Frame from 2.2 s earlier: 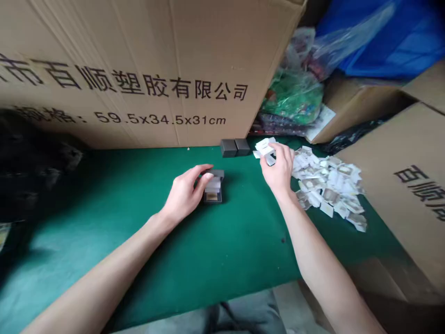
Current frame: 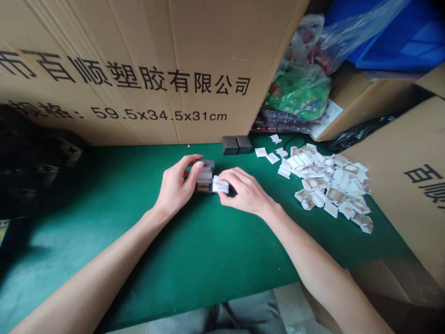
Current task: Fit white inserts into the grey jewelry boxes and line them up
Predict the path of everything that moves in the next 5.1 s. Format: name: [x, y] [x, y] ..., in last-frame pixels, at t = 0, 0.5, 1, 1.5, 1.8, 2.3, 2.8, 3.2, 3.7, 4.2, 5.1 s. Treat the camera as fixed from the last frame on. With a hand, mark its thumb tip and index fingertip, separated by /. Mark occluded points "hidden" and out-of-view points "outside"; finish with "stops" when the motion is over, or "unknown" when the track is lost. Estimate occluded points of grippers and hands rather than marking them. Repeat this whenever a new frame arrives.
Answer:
white ring cushion insert: [220, 186] [228, 182] [226, 188] [223, 185] [222, 186] [220, 184] [210, 194] [208, 195] [205, 190] [204, 187] [203, 185]
left hand: [202, 162]/[203, 159] [200, 162]/[201, 158] [201, 162]/[201, 158] [199, 161]/[200, 157] [200, 164]/[202, 157] [208, 168]/[204, 159] [210, 172]/[207, 168] [209, 173]/[207, 169] [197, 166]/[197, 162] [192, 162]/[194, 161] [199, 166]/[195, 163]
right hand: [224, 190]/[218, 183] [234, 167]/[238, 179] [233, 183]/[237, 183] [225, 193]/[227, 188] [224, 193]/[225, 189] [223, 189]/[214, 180] [211, 197]/[203, 188] [207, 200]/[201, 191] [208, 194]/[206, 188] [208, 194]/[211, 186] [214, 187]/[207, 183]

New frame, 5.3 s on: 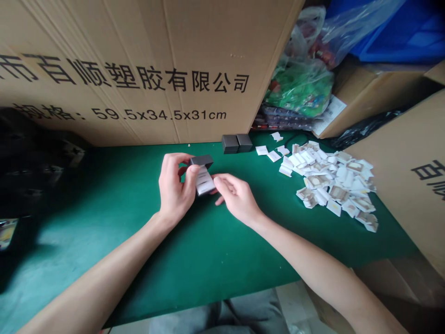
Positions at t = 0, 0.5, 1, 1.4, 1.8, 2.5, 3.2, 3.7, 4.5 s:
grey hinged jewelry box: [202, 174] [224, 160] [217, 169] [218, 174] [218, 175] [218, 171] [217, 164] [218, 167] [219, 174]
white ring cushion insert: [204, 184] [222, 167] [218, 176] [218, 182] [218, 183] [217, 180] [217, 170] [217, 172] [218, 183]
left hand: [196, 164]/[194, 161] [202, 160]/[199, 149] [217, 172]/[221, 164] [217, 174]/[222, 167] [217, 175]/[223, 169] [219, 175]/[221, 165] [220, 179]/[221, 164] [220, 180]/[221, 162] [216, 175]/[219, 168]
right hand: [214, 180]/[209, 181] [227, 163]/[225, 159] [222, 170]/[219, 163] [221, 172]/[221, 171] [221, 173]/[223, 173] [220, 175]/[219, 165] [218, 177]/[220, 160] [218, 178]/[218, 162] [220, 175]/[215, 168]

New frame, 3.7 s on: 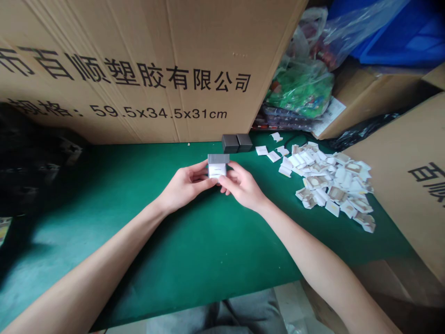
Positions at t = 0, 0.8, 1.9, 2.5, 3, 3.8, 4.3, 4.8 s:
grey hinged jewelry box: [218, 167] [219, 174] [221, 176] [220, 177] [220, 172] [221, 168] [219, 172] [220, 168]
white ring cushion insert: [217, 172] [218, 183] [219, 186] [219, 186] [219, 181] [218, 175] stops
left hand: [220, 180]/[221, 162] [216, 174]/[219, 168] [218, 177]/[222, 170] [218, 177]/[223, 172] [218, 172]/[221, 166] [216, 173]/[215, 162] [217, 177]/[216, 167] [222, 191]/[220, 165]
right hand: [218, 178]/[218, 162] [220, 175]/[215, 167] [221, 174]/[214, 170] [221, 175]/[218, 169] [223, 172]/[220, 165] [222, 174]/[217, 167] [219, 177]/[216, 166] [222, 173]/[220, 166]

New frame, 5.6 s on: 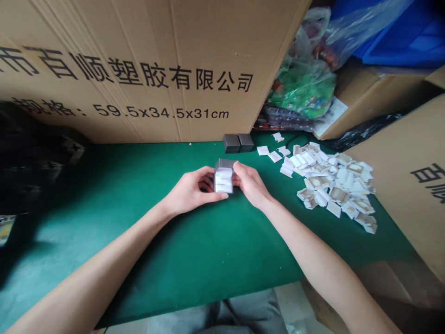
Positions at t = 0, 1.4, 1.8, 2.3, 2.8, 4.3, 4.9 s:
grey hinged jewelry box: [224, 175] [221, 181] [221, 181] [220, 181] [219, 180] [220, 167] [220, 165]
left hand: [227, 198]/[222, 178] [224, 199]/[211, 187] [225, 199]/[210, 187] [224, 194]/[210, 187] [223, 191]/[211, 184] [215, 176]/[216, 161] [209, 173]/[209, 170]
right hand: [234, 162]/[221, 169] [227, 174]/[219, 178] [227, 176]/[219, 179] [223, 185]/[216, 180] [222, 184]/[215, 176] [220, 177]/[226, 156] [225, 173]/[228, 154]

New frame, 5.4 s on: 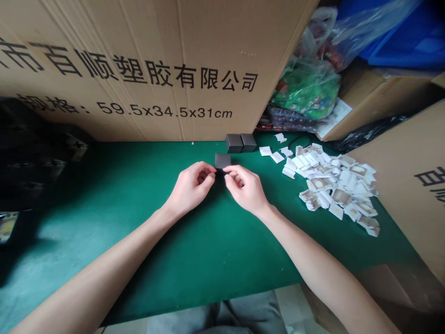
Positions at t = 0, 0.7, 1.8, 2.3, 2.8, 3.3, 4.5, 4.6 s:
grey hinged jewelry box: [222, 162] [223, 153] [222, 143] stops
grey hinged jewelry box: hidden hidden outside outside outside [72, 220] [209, 169] [210, 170]
left hand: [215, 175]/[216, 175] [215, 173]/[217, 161] [199, 168]/[206, 158] [200, 171]/[209, 163] [202, 171]/[211, 168] unknown
right hand: [227, 177]/[223, 173] [222, 180]/[214, 165] [199, 166]/[186, 151] outside outside [95, 198]/[112, 190] [229, 169]/[223, 174] [237, 167]/[232, 167]

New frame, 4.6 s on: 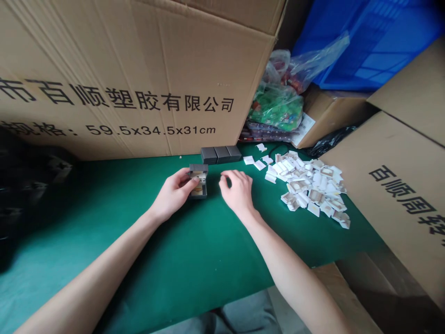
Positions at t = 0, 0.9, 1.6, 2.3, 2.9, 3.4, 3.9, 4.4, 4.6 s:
grey hinged jewelry box: [198, 182] [196, 180] [192, 174] [197, 172] [199, 173] [202, 176] [203, 177] [204, 181] [206, 183]
white lid insert: [271, 176] [224, 186] [216, 183] [214, 174] [211, 172] [204, 179] [201, 180] [201, 184] [204, 186]
left hand: [202, 177]/[202, 173] [199, 176]/[200, 172] [200, 179]/[197, 165] [199, 185]/[194, 156] [199, 187]/[195, 156] [202, 189]/[202, 164] [201, 186]/[202, 159] [202, 189]/[203, 161] [205, 192]/[206, 164]
right hand: [224, 178]/[220, 178] [232, 177]/[220, 172] [222, 182]/[218, 180] [223, 175]/[219, 175] [221, 178]/[218, 179] [215, 182]/[211, 182] [212, 185]/[206, 185] stops

